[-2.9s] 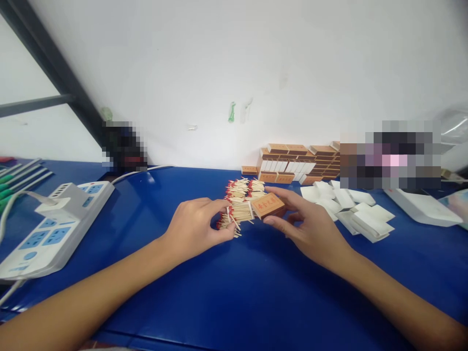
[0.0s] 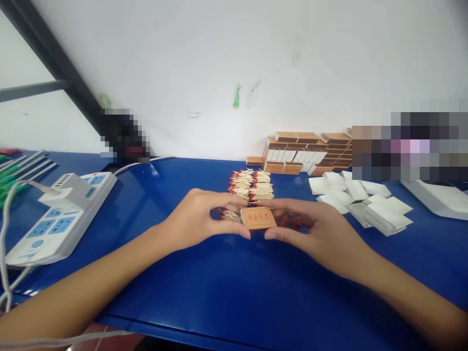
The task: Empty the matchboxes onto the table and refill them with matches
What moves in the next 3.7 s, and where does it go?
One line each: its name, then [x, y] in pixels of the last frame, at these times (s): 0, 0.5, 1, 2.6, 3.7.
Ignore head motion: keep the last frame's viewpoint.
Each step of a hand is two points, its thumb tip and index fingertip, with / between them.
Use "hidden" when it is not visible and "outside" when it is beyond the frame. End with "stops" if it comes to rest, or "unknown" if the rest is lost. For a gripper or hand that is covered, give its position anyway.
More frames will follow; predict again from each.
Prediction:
orange matchbox sleeve: [258, 217] [252, 199] [226, 171] [229, 163] [229, 163]
left hand: [252, 238]/[253, 206] [242, 214]/[242, 193] [221, 181]/[221, 172] [245, 212]/[244, 204] [246, 236]/[241, 208]
right hand: [264, 230]/[257, 205] [335, 164]/[334, 151] [410, 148]/[426, 129] [268, 249]/[257, 241] unknown

